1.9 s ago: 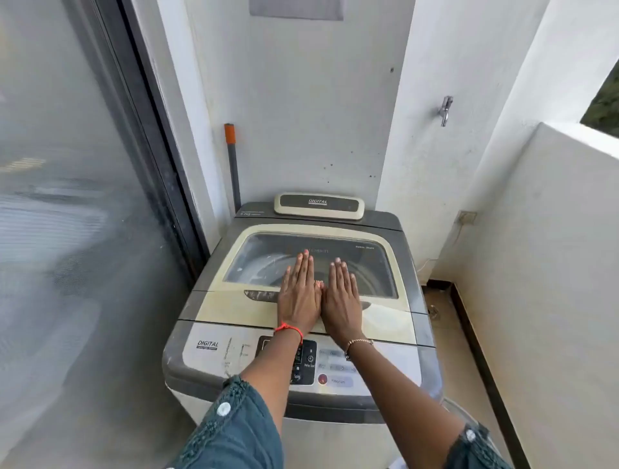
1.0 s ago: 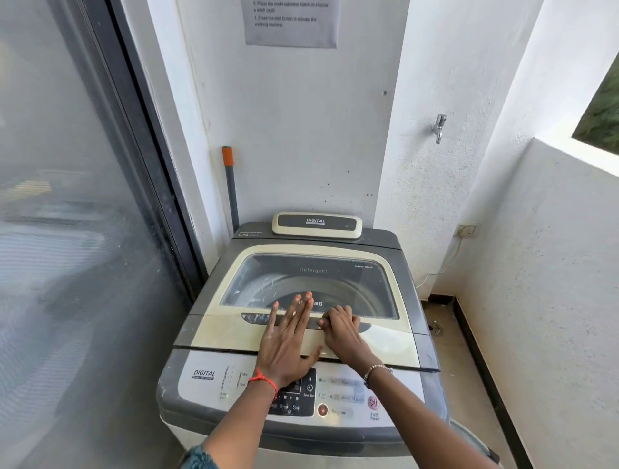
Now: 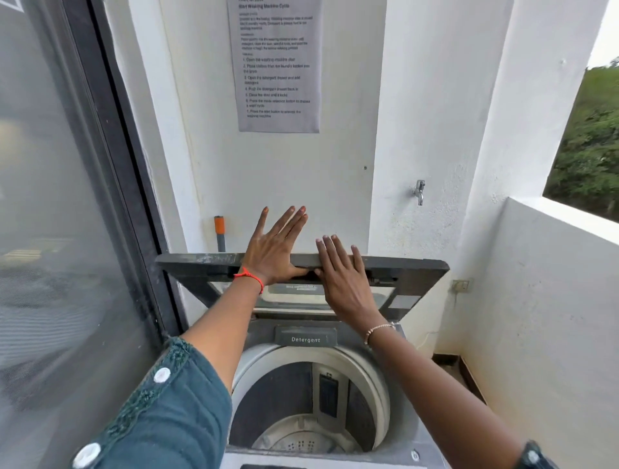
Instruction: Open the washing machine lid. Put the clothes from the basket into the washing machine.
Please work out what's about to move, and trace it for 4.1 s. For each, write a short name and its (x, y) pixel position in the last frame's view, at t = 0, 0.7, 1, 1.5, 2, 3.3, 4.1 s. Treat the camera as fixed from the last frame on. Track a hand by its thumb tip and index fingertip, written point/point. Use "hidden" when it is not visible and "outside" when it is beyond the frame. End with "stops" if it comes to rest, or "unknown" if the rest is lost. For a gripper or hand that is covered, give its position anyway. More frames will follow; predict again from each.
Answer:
washing machine lid: (305, 287) (308, 264) stops
left hand: (315, 267)/(299, 216) (316, 220)/(299, 202) (316, 216)/(302, 197) (318, 217)/(305, 191) (321, 247)/(303, 213) outside outside
right hand: (321, 268)/(323, 244) (322, 215)/(318, 200) (321, 208)/(318, 198) (319, 211)/(323, 189) (338, 255)/(343, 232) outside outside

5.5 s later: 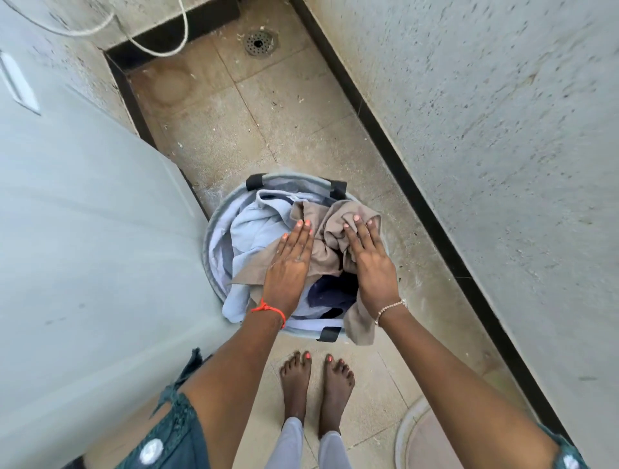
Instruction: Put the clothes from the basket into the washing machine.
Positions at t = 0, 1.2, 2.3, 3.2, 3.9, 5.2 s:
beige garment: (327, 247) hidden outside stops
navy and light blue clothes: (332, 290) (332, 290) (332, 290) (332, 290) (334, 260) (326, 248)

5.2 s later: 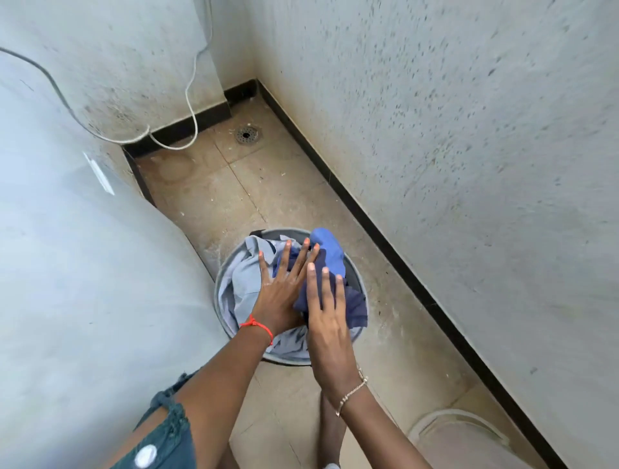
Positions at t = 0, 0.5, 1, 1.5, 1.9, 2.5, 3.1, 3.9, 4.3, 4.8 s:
navy and light blue clothes: (319, 276) (240, 246) (244, 189) hidden hidden outside stops
grey sheet: (290, 343) (290, 343) (290, 343) (290, 343) (290, 343) (290, 343) (290, 343) (290, 343) (282, 313) (282, 311)
left hand: (308, 305)/(310, 252) (222, 250)/(226, 193) (304, 251)/(240, 61) unknown
right hand: (326, 320)/(317, 262) (238, 328)/outside unknown

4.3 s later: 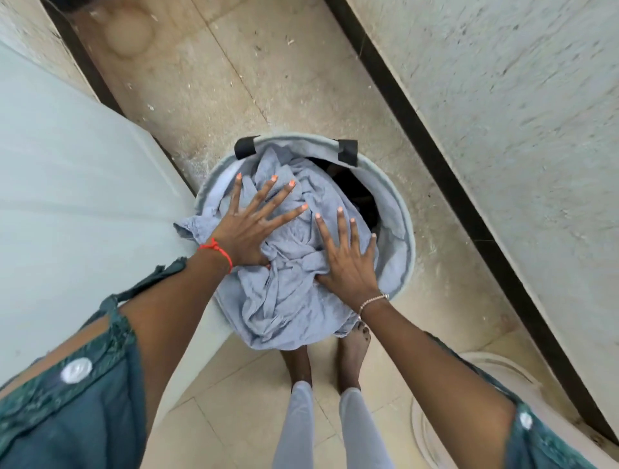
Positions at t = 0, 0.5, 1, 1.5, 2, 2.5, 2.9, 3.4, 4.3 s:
grey sheet: (290, 251) (279, 250) (283, 251) (295, 280) hidden hidden hidden hidden outside
left hand: (268, 267)/(303, 201) (284, 261)/(295, 197) (254, 234)/(286, 208) (275, 248)/(286, 203) unknown
right hand: (311, 274)/(321, 214) (304, 265)/(315, 210) (332, 253)/(315, 223) (357, 255)/(337, 206) unknown

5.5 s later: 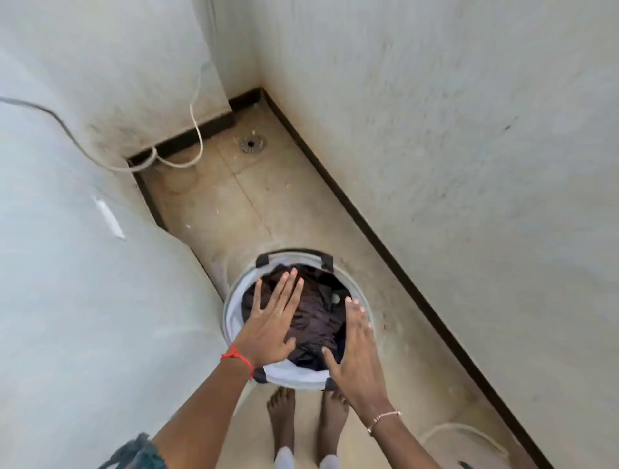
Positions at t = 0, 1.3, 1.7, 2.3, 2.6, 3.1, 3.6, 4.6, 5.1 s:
dark brown eyelet curtain: (309, 317) (298, 303) (298, 304) (299, 316) (297, 324) hidden hidden outside hidden
left hand: (288, 344)/(297, 282) (277, 323)/(301, 301) (285, 314)/(296, 303) (282, 315)/(295, 293) (258, 357)/(275, 268) unknown
right hand: (325, 345)/(351, 298) (319, 344)/(305, 312) (315, 337)/(303, 314) (325, 352)/(313, 306) (343, 396)/(316, 302) unknown

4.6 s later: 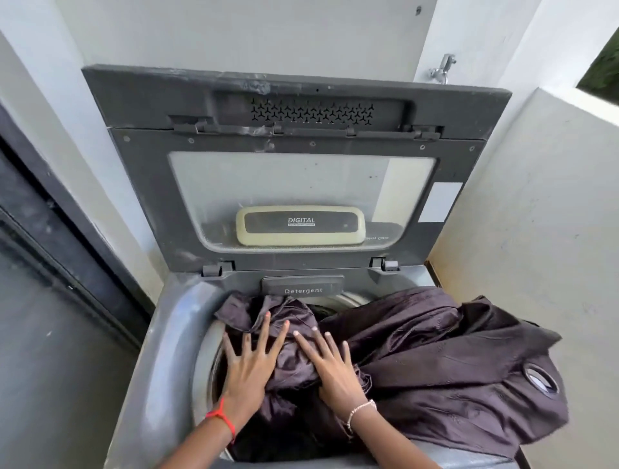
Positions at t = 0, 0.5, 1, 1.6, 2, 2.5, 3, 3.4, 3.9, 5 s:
dark brown eyelet curtain: (372, 372) (416, 380) (431, 380) (410, 370) (344, 352) (311, 389) (317, 392) (317, 392) hidden hidden
left hand: (244, 409)/(281, 325) (373, 393)/(367, 306) (427, 390)/(472, 312) (388, 332)/(417, 289) (264, 354)/(269, 285) (280, 408)/(280, 319) (391, 373)/(414, 303) (585, 426)/(618, 361) (453, 446)/(488, 457) (424, 449)/(457, 468)
right hand: (327, 378)/(298, 329) (388, 347)/(417, 290) (440, 371)/(474, 311) (441, 353)/(428, 301) (288, 360)/(265, 302) (307, 386)/(299, 321) (441, 382)/(483, 322) outside outside outside

